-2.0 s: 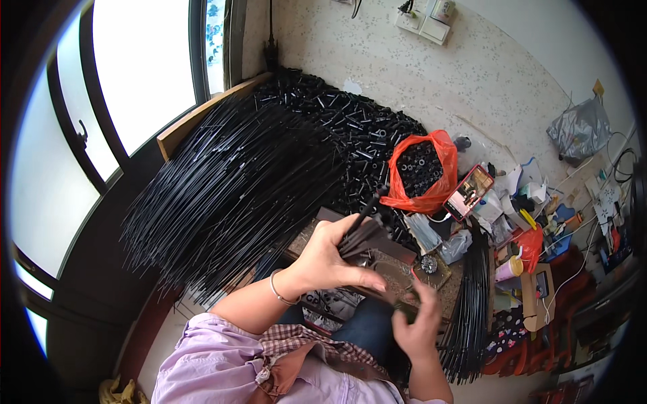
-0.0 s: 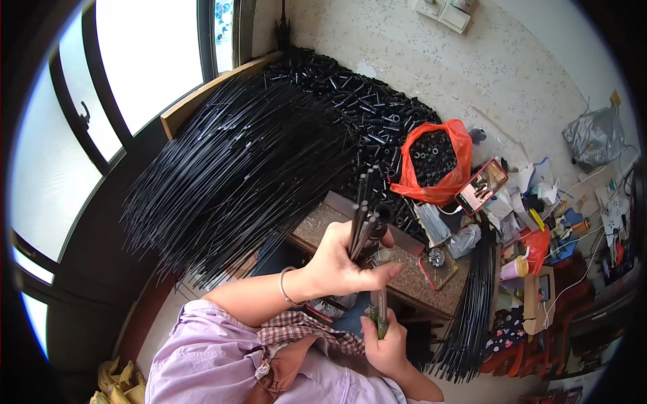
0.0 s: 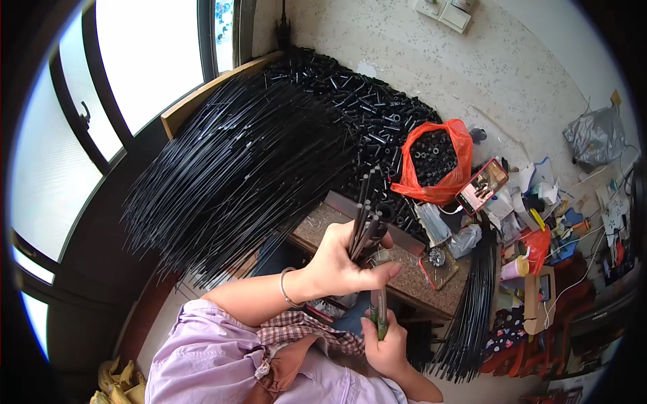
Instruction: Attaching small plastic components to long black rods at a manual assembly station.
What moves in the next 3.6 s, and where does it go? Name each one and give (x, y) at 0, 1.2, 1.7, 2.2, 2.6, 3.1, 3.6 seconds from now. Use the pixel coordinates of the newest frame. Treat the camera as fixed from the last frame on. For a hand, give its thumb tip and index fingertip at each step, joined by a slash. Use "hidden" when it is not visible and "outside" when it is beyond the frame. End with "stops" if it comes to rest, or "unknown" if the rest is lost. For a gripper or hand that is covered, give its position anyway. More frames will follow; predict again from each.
bundle of black umbrella ribs: (365, 232) (357, 216) (341, 204) (357, 223) (355, 215) (365, 229) (333, 226)
green-handled pincers: (379, 303) (374, 299) (360, 290) (374, 301) (386, 283) (377, 300) (421, 261)
left hand: (399, 282)/(393, 252) (372, 255)/(372, 243) (377, 244)/(375, 238) (384, 300)/(388, 239) (387, 291)/(388, 238) (401, 289)/(386, 259) (379, 279)/(374, 244)
right hand: (371, 330)/(378, 323) (405, 336)/(386, 345) (383, 339)/(374, 338) (381, 338)/(376, 339) (399, 310)/(412, 295) (380, 339)/(365, 315) (408, 290)/(409, 289)

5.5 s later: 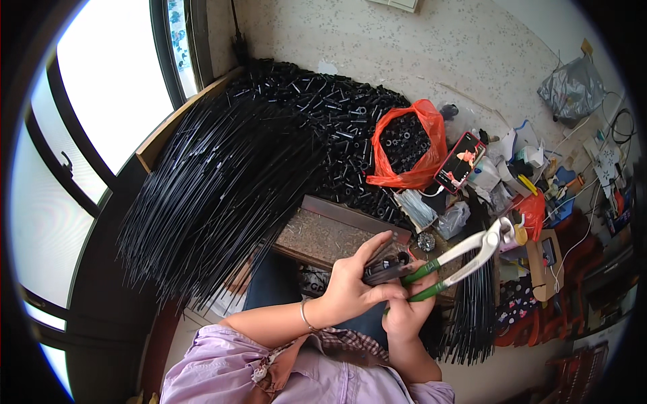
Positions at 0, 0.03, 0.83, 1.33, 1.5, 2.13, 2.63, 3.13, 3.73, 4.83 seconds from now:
bundle of black umbrella ribs: (383, 269) (385, 268) (321, 216) (339, 242) (345, 246) (335, 235) (330, 245) (267, 232) (376, 298) (387, 281)
green-handled pincers: (457, 263) (461, 265) (427, 249) (373, 303) (379, 300) (377, 292) (399, 262) (400, 259) (396, 263) (396, 263)
left hand: (412, 306)/(399, 245) (413, 305)/(398, 242) (359, 288)/(361, 212) (382, 282)/(369, 253) (378, 275)/(365, 256) (390, 277)/(369, 253) (361, 274)/(351, 259) (194, 192)/(214, 208) (343, 304)/(344, 312) (401, 171)/(401, 172)
right hand: (397, 288)/(416, 278) (397, 288)/(416, 279) (424, 286)/(418, 291) (391, 335)/(371, 314) (394, 342)/(375, 325) (383, 327)/(387, 298) (406, 291)/(420, 285) (405, 293)/(420, 271) (461, 290)/(449, 278) (445, 265)/(441, 257)

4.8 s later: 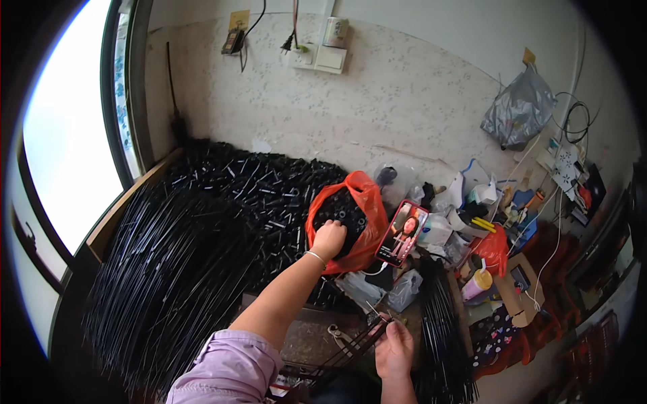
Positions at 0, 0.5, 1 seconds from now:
bundle of black umbrella ribs: (342, 359) (331, 354) (296, 383)
small black plastic ring: hidden (354, 284) (316, 348)
left hand: (346, 241)/(346, 242) (358, 292)/(364, 284) (311, 356)/(315, 346)
right hand: (400, 333)/(395, 327) (377, 338)/(373, 330) (340, 364)/(340, 354)

